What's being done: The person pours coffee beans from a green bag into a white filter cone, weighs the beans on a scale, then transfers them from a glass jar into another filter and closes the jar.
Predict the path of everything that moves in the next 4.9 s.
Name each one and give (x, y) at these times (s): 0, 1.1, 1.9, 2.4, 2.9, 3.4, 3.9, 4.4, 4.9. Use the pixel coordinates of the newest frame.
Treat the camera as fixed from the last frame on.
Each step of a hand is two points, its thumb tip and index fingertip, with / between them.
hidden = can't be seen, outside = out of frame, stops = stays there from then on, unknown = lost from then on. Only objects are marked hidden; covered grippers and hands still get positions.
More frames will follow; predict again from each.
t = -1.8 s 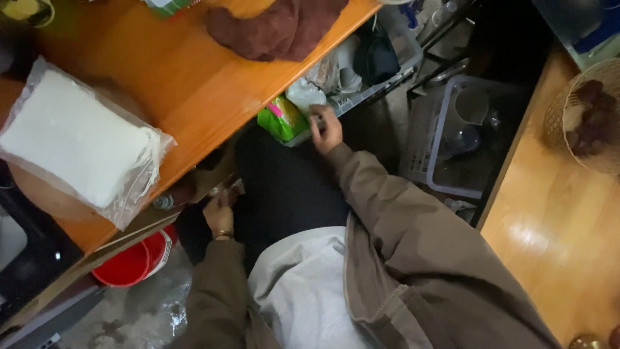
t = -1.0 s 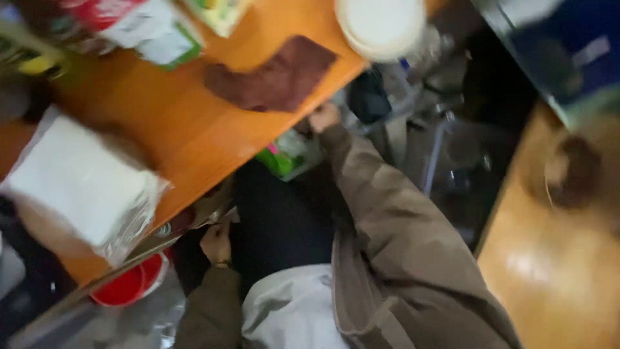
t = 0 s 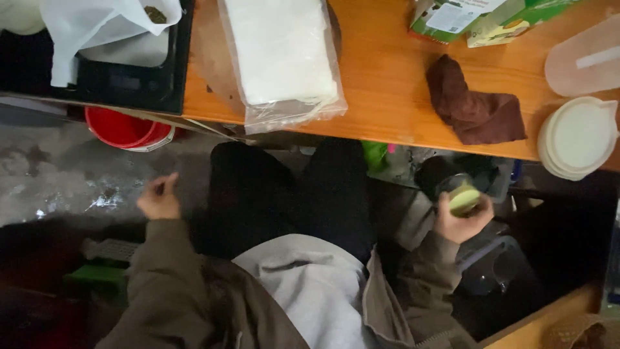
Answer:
clear glass jar with dark contents: (442, 179) (268, 200) (271, 208) (285, 214) (286, 216) (287, 219) (309, 211) (384, 109) (378, 107)
light green jar lid: (464, 201) (313, 197) (309, 203) (313, 216) (317, 218) (395, 149) (419, 111) stops
left hand: (175, 177)/(172, 178) (159, 190)/(156, 195) (258, 200)/(262, 178) (272, 184)/(288, 184) (274, 187)/(293, 187) (269, 188)/(288, 197) (271, 179)/(314, 191) (306, 164)/(299, 132) (290, 108)/(298, 87)
right hand: (447, 195)/(481, 195) (293, 217)/(318, 169) (290, 218)/(308, 184) (313, 239)/(298, 191) (310, 239)/(301, 201) (369, 169)/(409, 152) (295, 255)/(315, 180) (358, 131)/(435, 109) (317, 188)/(336, 166)

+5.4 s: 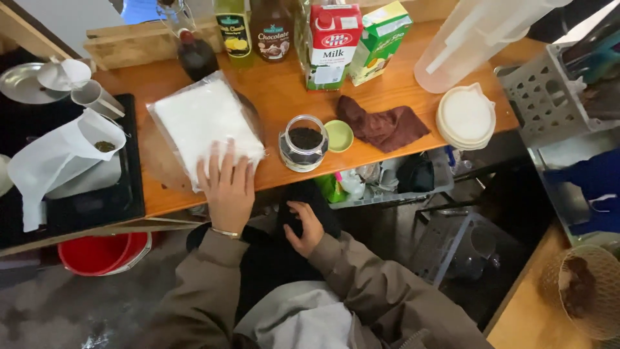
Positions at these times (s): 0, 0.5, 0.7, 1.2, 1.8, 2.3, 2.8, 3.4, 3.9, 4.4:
white drawstring filter bag: hidden hidden (220, 154) (228, 177) (283, 235) (279, 247) (285, 232) (296, 243) (301, 246) (302, 252)
white filter bag with greenish-brown contents: (64, 155) (64, 155) (64, 155) (64, 155) (64, 155) (64, 155) (64, 155) (64, 155) (69, 121) (250, 66)
left hand: (252, 163)/(247, 157) (231, 160)/(222, 151) (228, 160)/(228, 156) (238, 194)/(236, 185) (243, 239)/(245, 236) (238, 243)/(236, 236) (274, 249)/(271, 240) (109, 168)/(60, 145) (47, 103)/(39, 105) (230, 26)/(231, 23)
right hand: (284, 226)/(289, 202) (284, 226)/(287, 204) (285, 226)/(287, 205) (285, 224)/(287, 206) (294, 221)/(298, 224) (299, 292)/(318, 292) (285, 249)/(285, 253) (300, 243)/(301, 244) (311, 248)/(307, 246) (312, 256)/(306, 251)

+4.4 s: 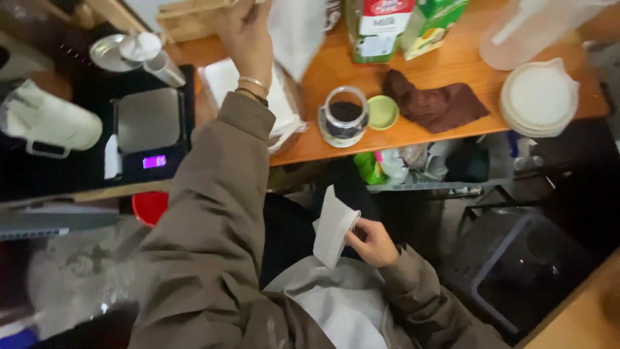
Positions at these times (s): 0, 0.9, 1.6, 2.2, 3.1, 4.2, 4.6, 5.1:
white drawstring filter bag: (333, 227) (327, 206) (312, 218) (304, 205) (318, 204) (319, 230) (299, 230) (307, 227)
white filter bag with greenish-brown contents: (295, 34) (323, 82) stops
left hand: outside (333, 221)/(323, 231) (306, 229)/(301, 208) (295, 221)/(290, 206) (319, 227)/(303, 197) (323, 246)/(313, 191) (320, 242)/(310, 193) (327, 256)/(309, 192)
right hand: (342, 232)/(338, 227) (332, 212)/(335, 217) (306, 219)/(311, 226) (319, 212)/(315, 218) (329, 221)/(338, 212) (358, 183)/(356, 168) (315, 227)/(307, 220) (306, 227)/(310, 231)

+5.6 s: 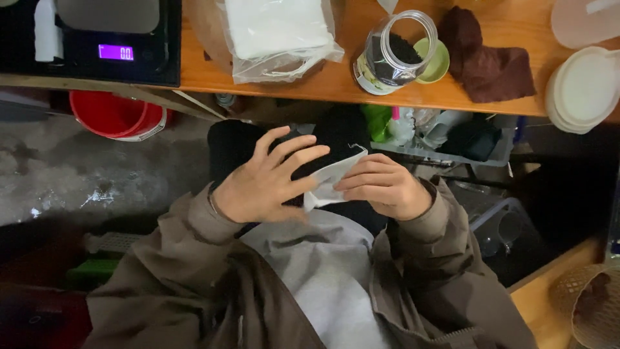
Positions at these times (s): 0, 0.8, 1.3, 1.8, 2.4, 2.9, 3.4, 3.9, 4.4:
clear glass jar with dark contents: (393, 54) (393, 54) (393, 54) (393, 54) (393, 54) (395, 49) (372, 128) (369, 146) (370, 160)
white drawstring filter bag: (330, 181) (306, 207) (309, 200) (313, 201) (316, 205) (271, 175) (309, 192) (312, 195) (312, 203)
left hand: (313, 222)/(306, 187) (345, 169)/(322, 182) (323, 183)/(324, 180) (301, 232)/(331, 191) (299, 240)/(329, 203) (290, 201)/(281, 164) (313, 202)/(295, 173) (321, 211)/(304, 180) (326, 219)/(308, 188)
right hand: (348, 186)/(343, 197) (318, 207)/(314, 193) (318, 220)/(313, 205) (316, 237)/(317, 223) (339, 235)/(340, 212) (353, 69)/(436, 32) (362, 143)/(389, 114) (371, 153)/(340, 175) (365, 177)/(344, 194)

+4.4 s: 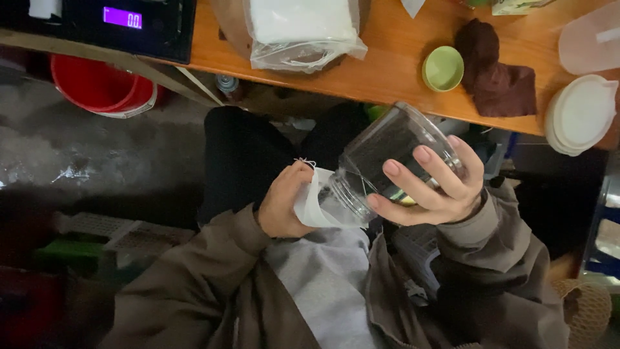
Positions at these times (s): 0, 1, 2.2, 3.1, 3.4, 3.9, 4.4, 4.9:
clear glass jar with dark contents: (391, 163) (388, 170) (376, 172) (382, 172) (388, 167) (380, 162) (385, 155) (375, 171)
white drawstring filter bag: (318, 201) (315, 203) (313, 201) (314, 200) (317, 201) (319, 202) (226, 133) outside
left hand: (331, 218)/(316, 185) (334, 220)/(323, 189) (333, 215)/(321, 189) (334, 216)/(322, 189) (331, 214)/(319, 189) (321, 206)/(314, 193) (213, 134)/(201, 121) outside
right hand: (382, 180)/(361, 195) (376, 190)/(352, 209) (365, 201)/(346, 214) (369, 193)/(343, 203) (383, 179)/(355, 192) (368, 180)/(391, 157) (353, 163)/(420, 135) (349, 187)/(401, 151)

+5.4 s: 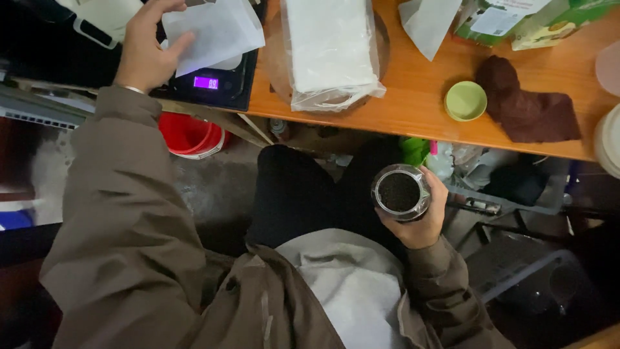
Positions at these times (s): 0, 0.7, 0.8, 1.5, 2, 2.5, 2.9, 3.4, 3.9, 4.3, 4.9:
clear glass jar with dark contents: (401, 193) (402, 194) (401, 194) (393, 193) (415, 159) (423, 99) (426, 101) (418, 111) stops
white drawstring filter bag: (213, 34) (218, 31) (219, 32) (217, 35) (219, 35) (271, 49) (395, 48) (410, 70) (423, 72) (420, 74) (424, 71)
left hand: (191, 33)/(184, 6) (199, 39)/(193, 9) (204, 41)/(196, 10) (195, 33)/(190, 18) (180, 23)/(185, 21) (222, 24)/(224, 15) (358, 9)/(362, 14) (391, 9)/(391, 30) (417, 14)/(405, 33) (410, 14)/(405, 34) (419, 10)/(407, 33)
right hand: (380, 208)/(426, 174) (381, 210)/(428, 176) (381, 210)/(427, 177) (373, 211)/(415, 174) (391, 175)/(444, 134) (395, 122)/(452, 74) (399, 123)/(451, 75) (393, 125)/(451, 81) stops

